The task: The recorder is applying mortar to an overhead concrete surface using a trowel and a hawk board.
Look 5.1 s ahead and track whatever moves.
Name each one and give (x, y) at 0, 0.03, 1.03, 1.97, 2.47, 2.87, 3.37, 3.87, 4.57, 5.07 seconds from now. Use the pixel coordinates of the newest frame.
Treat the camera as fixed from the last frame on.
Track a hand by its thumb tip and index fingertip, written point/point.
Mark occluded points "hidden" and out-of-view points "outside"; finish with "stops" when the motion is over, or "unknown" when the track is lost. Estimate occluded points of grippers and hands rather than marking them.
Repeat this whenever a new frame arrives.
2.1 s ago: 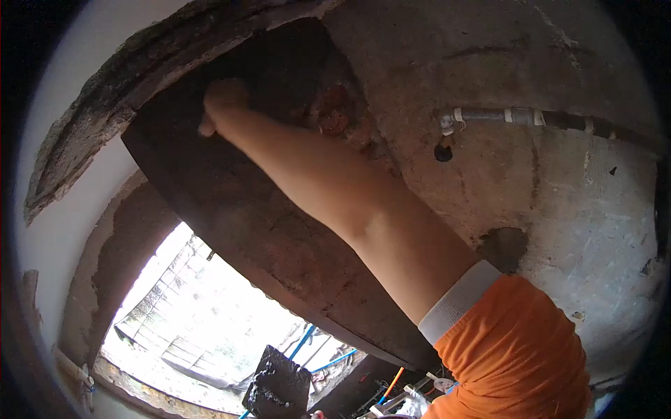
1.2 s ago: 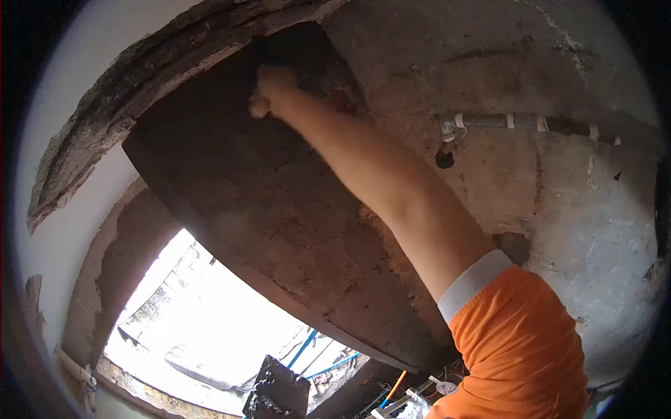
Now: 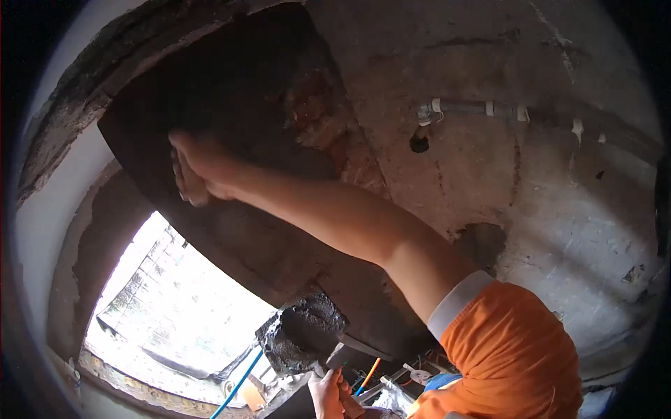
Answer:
square black hawk board: (302, 333) (303, 330) (297, 348) (280, 344) (304, 335) (290, 343) (272, 360) (272, 360) (276, 355) (278, 348)
pointed steel trowel: (180, 141) (182, 155) (306, 347) (336, 344) (333, 329) (313, 179) (269, 92) (269, 130) (274, 171) (260, 83)
left hand: (331, 369)/(331, 377) (331, 366)/(332, 375) (341, 379)/(337, 380) (329, 374)/(326, 380) (344, 375)/(342, 378) (329, 380)/(324, 382) (308, 391)/(307, 397) (310, 398)/(305, 401) (311, 389)/(308, 396) (315, 385)/(311, 390)
right hand: (179, 135)/(182, 157) (183, 152)/(186, 173) (345, 349)/(336, 338) (369, 355)/(365, 376) (348, 354)/(348, 368) (337, 213)/(310, 236) (249, 108)/(242, 115) (258, 143)/(251, 160) (260, 179)/(264, 196) (236, 97)/(236, 110)

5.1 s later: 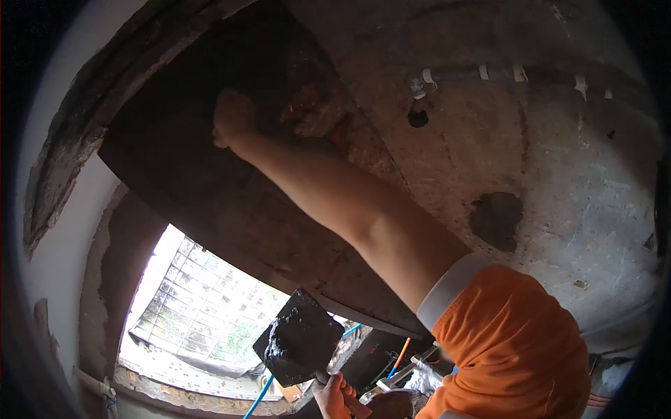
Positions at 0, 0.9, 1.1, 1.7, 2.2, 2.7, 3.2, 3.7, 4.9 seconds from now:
square black hawk board: (299, 339) (300, 350) (297, 358) (294, 365) (297, 353) (295, 356) (292, 365) (292, 362) (305, 359)
pointed steel trowel: (241, 86) (174, 155) (142, 135) (160, 165) (220, 63) (191, 104) (138, 156) (210, 74) (302, 112)
left hand: (338, 372)/(335, 378) (342, 383)/(338, 388) (341, 388)/(337, 395) (338, 395)/(335, 400) (340, 383)/(336, 388) (341, 387)/(338, 394) (339, 393)/(334, 402) (337, 390)/(335, 397) (344, 389)/(339, 393)
right hand: (220, 104)/(223, 116) (165, 174)/(169, 196) (125, 153)/(130, 172) (159, 176)/(175, 186) (226, 65)/(239, 59) (189, 106)/(188, 133) (152, 152)/(161, 175) (216, 74)/(237, 78) (305, 118)/(314, 131)

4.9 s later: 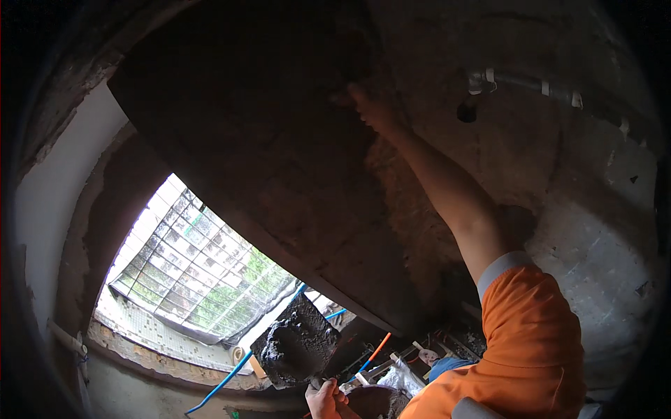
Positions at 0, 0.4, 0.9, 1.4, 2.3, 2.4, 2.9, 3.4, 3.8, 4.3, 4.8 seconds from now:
square black hawk board: (297, 343) (327, 326) (337, 332) (321, 349) (322, 342) (322, 342) (340, 337) (341, 280) (348, 306) (304, 332) (309, 334)
pointed steel trowel: (348, 82) (395, 111) (389, 301) (355, 313) (327, 331) (342, 329) (331, 291) (375, 284) (377, 130) (334, 40) (350, 73)
left hand: (332, 380)/(327, 384) (359, 367)/(356, 371) (368, 369)/(362, 371) (352, 387)/(347, 388) (358, 369)/(355, 375) (356, 377)/(352, 377) (380, 360)/(376, 366) (376, 326)/(369, 325) (385, 345)/(382, 352) (345, 369)/(338, 372) (347, 372)/(341, 378)
right hand: (350, 89)/(355, 104) (402, 118)/(399, 127) (407, 288)/(425, 295) (389, 297)/(382, 292) (366, 327)/(363, 316) (379, 317)/(373, 310) (371, 307)/(371, 319) (386, 310)/(379, 332) (394, 159)/(362, 180) (277, 65)/(305, 52) (337, 91)/(325, 112)

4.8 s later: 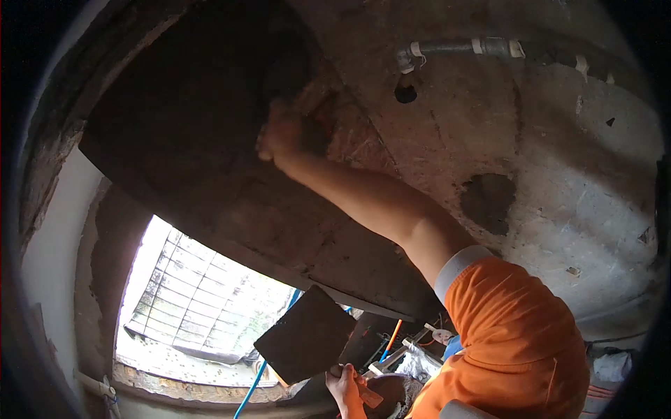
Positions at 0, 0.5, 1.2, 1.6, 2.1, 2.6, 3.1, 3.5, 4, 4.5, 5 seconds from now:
square black hawk board: (306, 335) (310, 321) outside outside outside outside (349, 402) (323, 366) (303, 356) (307, 337) (296, 355)
pointed steel trowel: (283, 84) (198, 135) (362, 372) (393, 388) (408, 398) (381, 413) (320, 380) (297, 338) (350, 332) (334, 321) (294, 45)
left hand: (350, 366)/(345, 372) (349, 356)/(348, 359) outside outside outside outside (386, 401)/(387, 405) (363, 375)/(362, 380) (352, 370)/(350, 376) (353, 363)/(352, 367) (335, 377)/(333, 382)
right hand: (275, 105)/(268, 127) (195, 136)/(199, 160) (380, 354)/(381, 342) (399, 370)/(397, 369) (409, 390)/(417, 378) (389, 397)/(395, 388) (353, 368)/(342, 365) (335, 338)/(339, 335) (379, 339)/(384, 354) (366, 335)/(360, 349) (296, 85)/(295, 98)

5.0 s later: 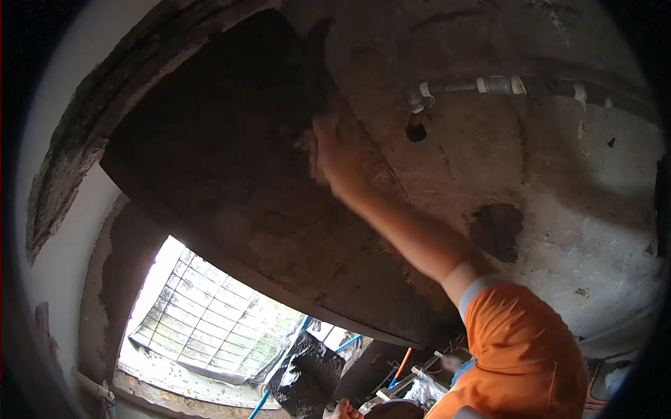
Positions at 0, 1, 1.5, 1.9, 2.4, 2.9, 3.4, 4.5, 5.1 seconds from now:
square black hawk board: (305, 377) (293, 381) (292, 376) (294, 382) (316, 365) (321, 372) (308, 369) (293, 392) (296, 393)
pointed steel trowel: (316, 84) (303, 59) (290, 81) (311, 95) (221, 155) (301, 349) (344, 355) (319, 113) (326, 107)
left hand: (343, 400)/(341, 405) (327, 402)/(331, 409) (326, 404)/(331, 411) (331, 405)/(332, 411) (350, 394)/(348, 399) (362, 389)/(360, 392) (351, 390)/(350, 393) (336, 407)/(334, 413) (330, 416)/outside
right hand: (318, 123)/(316, 135) (306, 77)/(309, 78) (257, 105)/(265, 104) (294, 127)/(297, 129) (217, 171)/(224, 183) (336, 353)/(345, 360) (369, 359)/(374, 375) (343, 126)/(349, 125) (324, 123)/(325, 124)

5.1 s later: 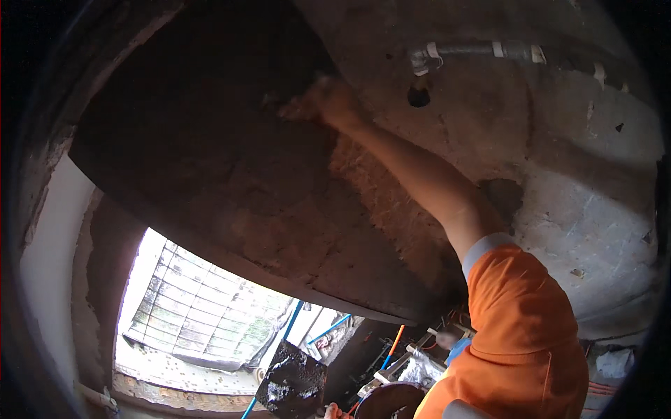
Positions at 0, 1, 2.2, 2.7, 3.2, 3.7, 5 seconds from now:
square black hawk board: (292, 382) (327, 358) (311, 360) (305, 362) (307, 364) (304, 366) (317, 361)
pointed steel trowel: (312, 71) (319, 357) (297, 219) (270, 116) (287, 91) (291, 153) (336, 382)
left hand: (330, 405)/(333, 412) (367, 377)/(365, 381) (353, 387)/(350, 390) (346, 390)/(345, 394) (346, 391)/(344, 396) (345, 394)/(343, 397) (367, 376)/(365, 374)
right hand: (310, 88)/(311, 91) (357, 366)/(364, 369) (321, 264)/(321, 279) (252, 128)/(255, 131) (255, 105)/(259, 108) (274, 178)/(275, 187) (369, 365)/(358, 361)

